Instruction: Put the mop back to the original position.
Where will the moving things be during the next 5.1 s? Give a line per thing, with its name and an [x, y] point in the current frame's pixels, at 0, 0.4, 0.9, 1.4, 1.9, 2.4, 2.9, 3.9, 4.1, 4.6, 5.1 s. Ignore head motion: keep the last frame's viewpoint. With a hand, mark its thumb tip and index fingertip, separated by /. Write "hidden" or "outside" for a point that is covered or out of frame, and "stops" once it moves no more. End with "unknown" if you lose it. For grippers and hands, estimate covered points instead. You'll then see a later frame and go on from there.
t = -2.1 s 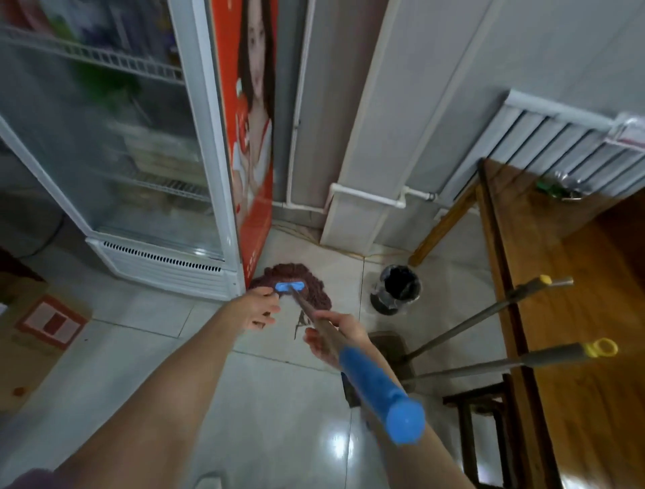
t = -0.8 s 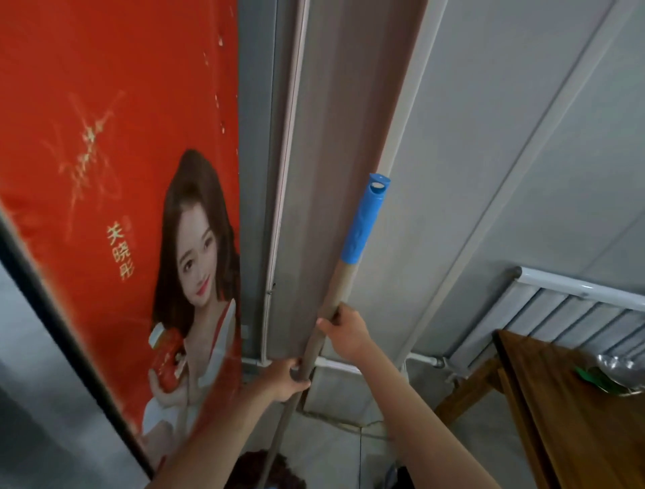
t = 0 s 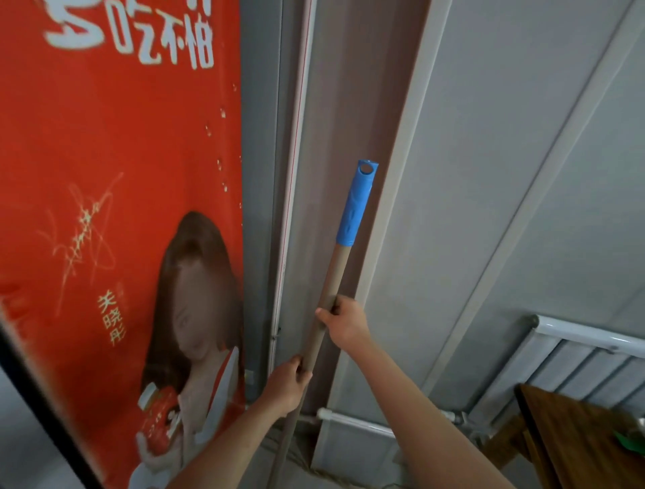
mop with blue grip and dark red strings: [313, 345] [318, 282] [320, 259] [303, 329] [301, 349] [299, 344] [309, 333] stops
left hand: [310, 366]/[309, 361] [313, 309]/[310, 304] [313, 275]/[309, 283] [292, 345]/[287, 350] [294, 358]/[289, 366] [301, 339]/[297, 347] [307, 323]/[304, 331] [303, 332]/[295, 329] [305, 353]/[297, 348] [312, 417]/[309, 401] outside
right hand: [317, 309]/[320, 310] [317, 237]/[323, 238] [306, 212]/[314, 213] [285, 294]/[293, 296] [289, 311]/[296, 312] [298, 296]/[302, 298] [304, 278]/[310, 279] [328, 303]/[341, 296] [338, 333]/[351, 326] [364, 426]/[387, 410] outside

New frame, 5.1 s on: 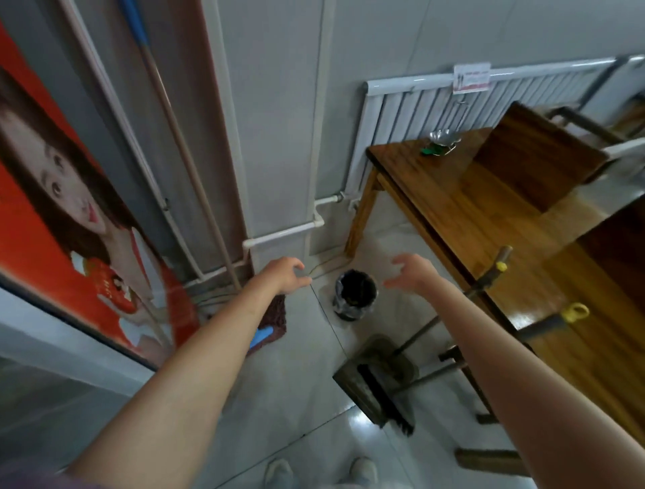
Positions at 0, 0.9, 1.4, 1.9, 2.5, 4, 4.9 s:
gray long-handled dustpan: [385, 361] [385, 361] [385, 361] [466, 334] [460, 331] [374, 313] [329, 265]
gray broom with yellow hanging loop: [443, 370] [443, 370] [443, 370] [452, 363] [446, 366] [377, 321] [335, 282]
left hand: [312, 279]/[301, 268] [434, 327]/[420, 312] [474, 281]/[463, 270] [517, 282]/[502, 248] [500, 280]/[488, 264] [373, 256]/[355, 244] [327, 208]/[310, 201]
right hand: [384, 282]/[396, 262] [510, 338]/[513, 313] [540, 313]/[540, 286] [567, 322]/[556, 300] [551, 307]/[549, 306] [422, 250]/[422, 248] [361, 196]/[359, 197]

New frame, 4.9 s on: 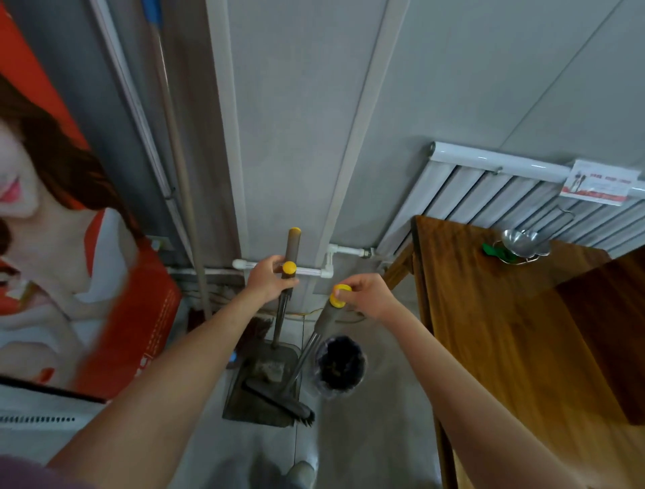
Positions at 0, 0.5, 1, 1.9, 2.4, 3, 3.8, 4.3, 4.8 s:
gray long-handled dustpan: [273, 351] [281, 317] [283, 305] stops
gray broom with yellow hanging loop: [307, 351] [310, 324] [305, 312] [308, 302] [307, 302] [297, 299] [288, 300] [287, 302] [290, 306]
left hand: [297, 283]/[286, 263] [297, 254]/[286, 235] [301, 238]/[289, 224] [286, 243]/[270, 223] [289, 242]/[274, 223] [277, 242]/[263, 225] [269, 245]/[255, 230] [274, 251]/[262, 235] [288, 256]/[286, 247]
right hand: [336, 293]/[337, 292] [329, 251]/[330, 251] [321, 244]/[322, 240] [327, 219]/[326, 223] [326, 222]/[322, 225] [308, 214]/[306, 217] [303, 225]/[298, 218] [309, 231]/[307, 225] [310, 232]/[311, 230]

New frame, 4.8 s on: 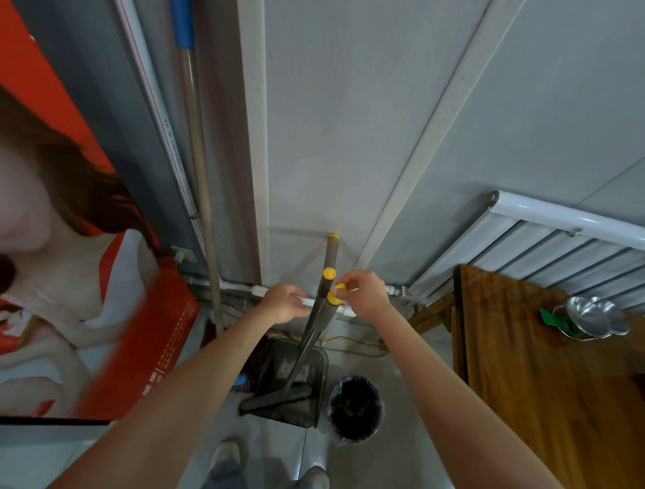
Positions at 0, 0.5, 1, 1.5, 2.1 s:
left hand: [308, 311]/[307, 297] [284, 311]/[280, 298] [281, 310]/[279, 298] [304, 325]/[297, 308] [322, 317]/[317, 314]
right hand: [336, 289]/[338, 286] [342, 286]/[346, 289] [323, 284]/[324, 281] [324, 279]/[327, 279] [323, 275]/[329, 280]

